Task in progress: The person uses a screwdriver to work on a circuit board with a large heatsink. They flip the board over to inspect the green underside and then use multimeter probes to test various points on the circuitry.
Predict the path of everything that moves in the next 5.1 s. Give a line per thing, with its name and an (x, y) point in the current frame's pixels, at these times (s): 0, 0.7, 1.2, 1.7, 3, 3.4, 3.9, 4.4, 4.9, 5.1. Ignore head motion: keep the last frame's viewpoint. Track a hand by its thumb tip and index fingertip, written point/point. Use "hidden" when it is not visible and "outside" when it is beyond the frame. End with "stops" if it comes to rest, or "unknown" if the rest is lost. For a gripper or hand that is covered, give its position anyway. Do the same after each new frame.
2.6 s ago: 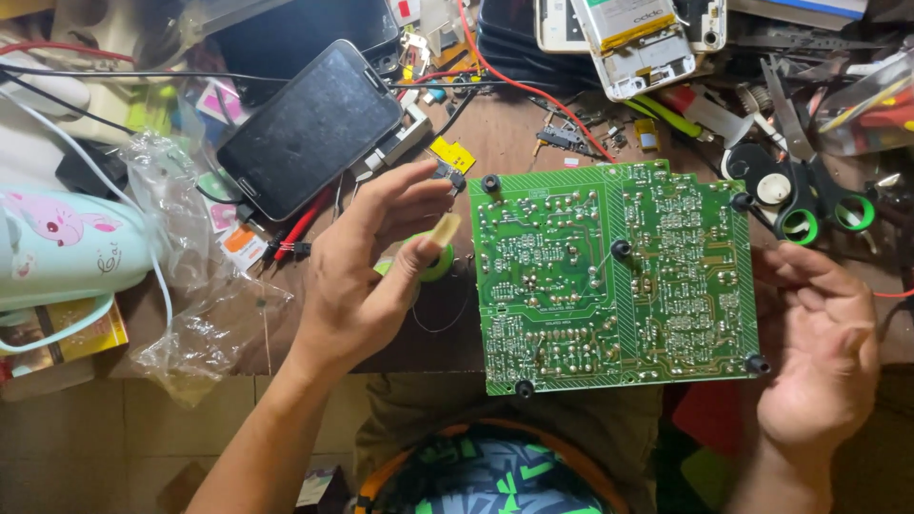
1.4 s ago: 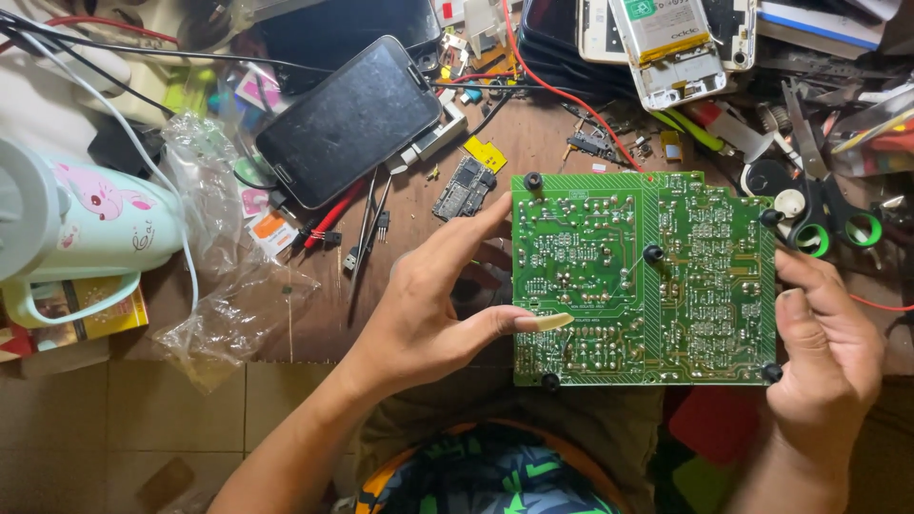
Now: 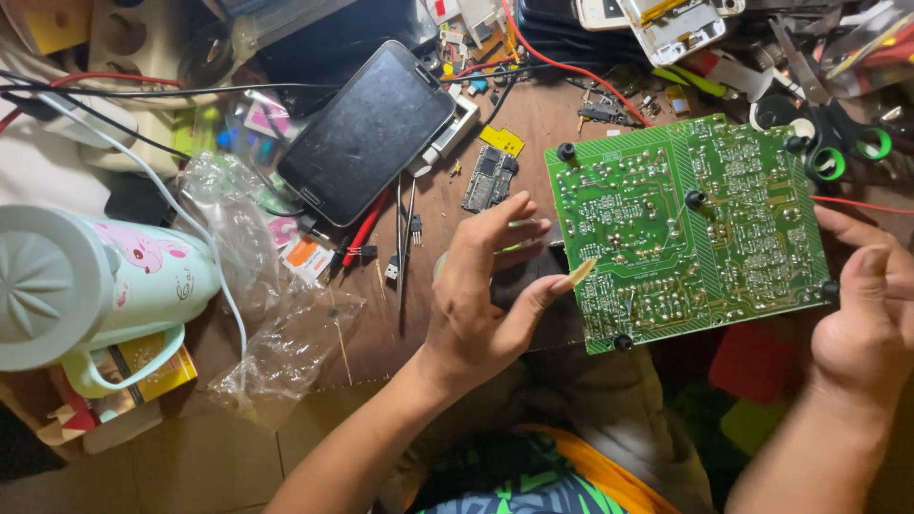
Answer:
left hand: (560, 277)/(524, 203) (541, 283)/(529, 217) (579, 326)/(548, 263) (597, 287)/(577, 265) (514, 273)/(512, 262) (509, 272)/(501, 268) (520, 300)/(502, 299) (500, 307)/(488, 303) (434, 283)/(415, 265) (528, 312)/(482, 253)
right hand: (877, 252)/(821, 215) (876, 240)/(827, 204) (845, 245)/(802, 211) (812, 245)/(798, 214) (843, 231)/(825, 210) (835, 225)/(823, 211) (836, 237)/(826, 224) (877, 311)/(824, 217) (849, 301)/(817, 209) (822, 306)/(806, 221)

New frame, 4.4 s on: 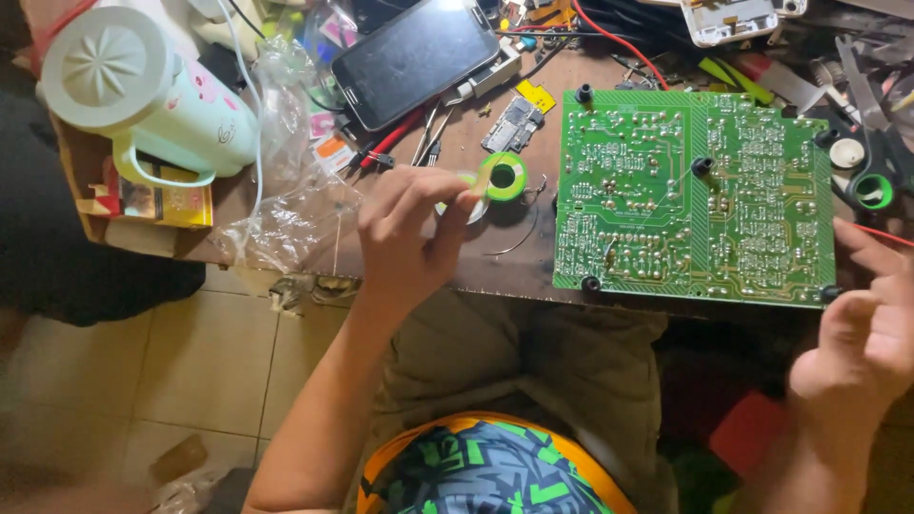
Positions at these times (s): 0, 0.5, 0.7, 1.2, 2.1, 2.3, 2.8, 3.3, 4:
green and tan circuit board with heatsinks: (694, 197) (694, 197) (694, 197) (695, 196) (792, 217) (754, 253) (755, 260) (811, 190) (719, 180)
left hand: (468, 195)/(461, 196) (414, 153)/(404, 140) (495, 215)/(470, 151) (566, 186)/(560, 171) (573, 296)/(579, 139) (529, 293)/(572, 155) (532, 295)/(580, 175) (577, 284)/(618, 138) (567, 170)/(593, 118)
right hand: (867, 301)/(844, 224) (849, 309)/(845, 230) (820, 315)/(830, 240) (843, 246)/(806, 213) (853, 281)/(870, 281) outside/(904, 335) (864, 292)/(856, 321) (873, 266)/(892, 251) (819, 221)/(865, 155)

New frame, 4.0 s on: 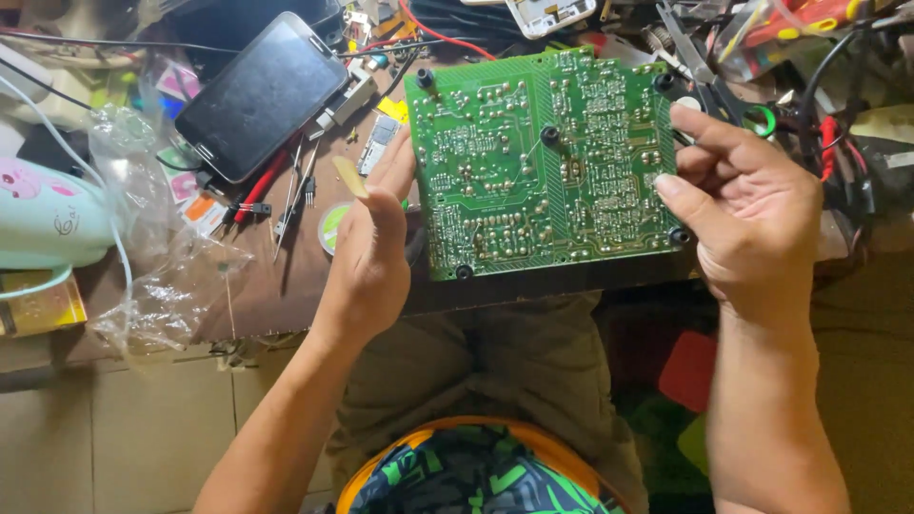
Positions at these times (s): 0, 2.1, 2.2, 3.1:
green and tan circuit board with heatsinks: (547, 164) (551, 153) (551, 153) (604, 209)
left hand: (375, 196)/(428, 125) (402, 245)/(397, 160) (398, 236)/(396, 152) (407, 299)/(424, 233)

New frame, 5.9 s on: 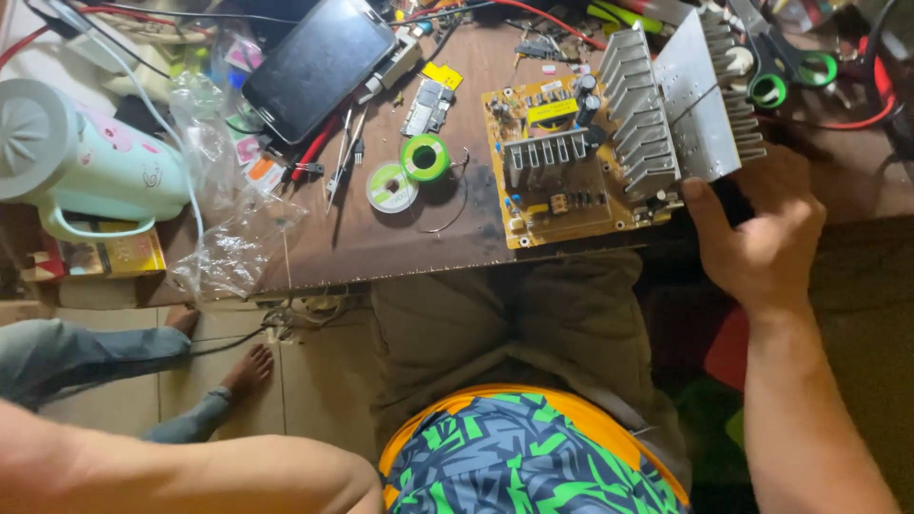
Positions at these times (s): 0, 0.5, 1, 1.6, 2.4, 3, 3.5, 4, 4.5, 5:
green and tan circuit board with heatsinks: (617, 143) (619, 143) (612, 135) (612, 135) (612, 135) (612, 135) (612, 125) stops
black power cord with white connector: hidden (205, 218) (316, 203) (399, 315) (557, 349) (476, 338) (443, 338) (438, 343) stops
right hand: (692, 181)/(709, 161) (693, 184)/(712, 164) (734, 203)/(783, 128) (556, 191)/(545, 200) (642, 221)/(643, 210) (547, 210)/(538, 210) (515, 204)/(503, 207) (503, 195)/(498, 210) (506, 200)/(496, 210) (510, 202)/(507, 206)

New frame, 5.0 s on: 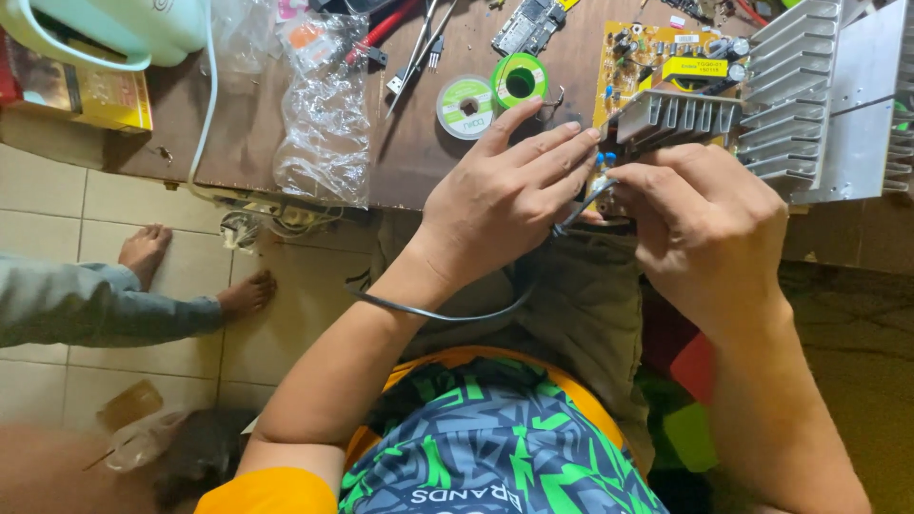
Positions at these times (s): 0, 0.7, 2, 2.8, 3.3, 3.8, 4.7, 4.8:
green and tan circuit board with heatsinks: (745, 111) (751, 112) (751, 125) (825, 132) (712, 182) (752, 158) (773, 188) (805, 217)
black power cord with white connector: (503, 311) (501, 313) (514, 222) (503, 187) (456, 166) (485, 154) (681, 115) (681, 115)
left hand: (573, 178)/(595, 160) (586, 188)/(595, 162) (670, 133)/(689, 93) (635, 27)/(649, 24) (584, 37)/(597, 63) (610, 12)/(575, 87) (681, 229)/(676, 84) (676, 214)/(692, 115)
right hand: (621, 169)/(618, 173) (637, 176)/(636, 156) (865, 175)/outside outside outside outside outside outside

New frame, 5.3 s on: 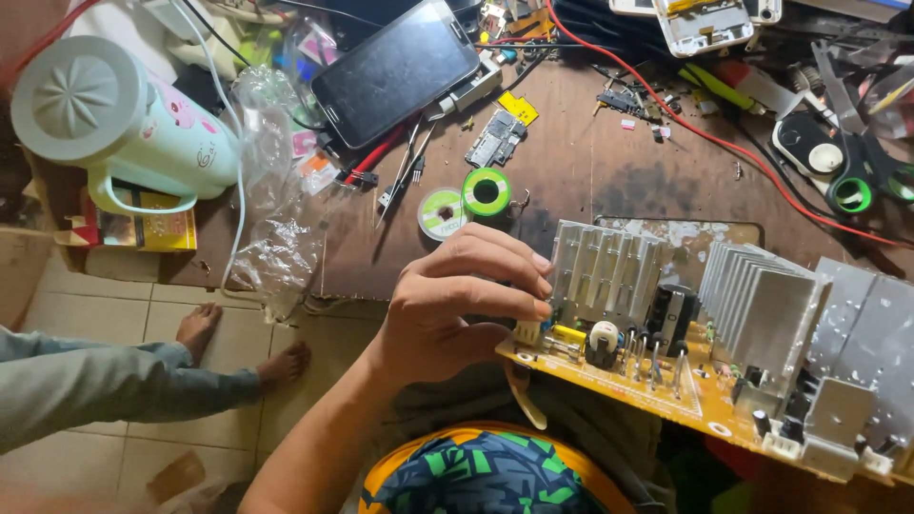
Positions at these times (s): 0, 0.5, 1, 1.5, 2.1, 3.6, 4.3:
green and tan circuit board with heatsinks: (707, 350) (705, 321) (689, 208) (686, 202) stops
black power cord with white connector: (499, 293) (481, 306) (452, 279) hidden hidden (516, 227) (516, 227)
left hand: (517, 334)/(544, 311) (514, 317)/(548, 288) (550, 122)/(547, 130) (547, 96)/(573, 126) (545, 105)/(565, 76) (491, 224)/(493, 216) (501, 215)/(498, 180)
right hand: (814, 419)/(865, 422) (832, 358)/(864, 362) (859, 180)/(867, 199) (843, 155)/(833, 181) (833, 161)/(829, 182) (813, 301)/(834, 250) (837, 297)/(839, 234)

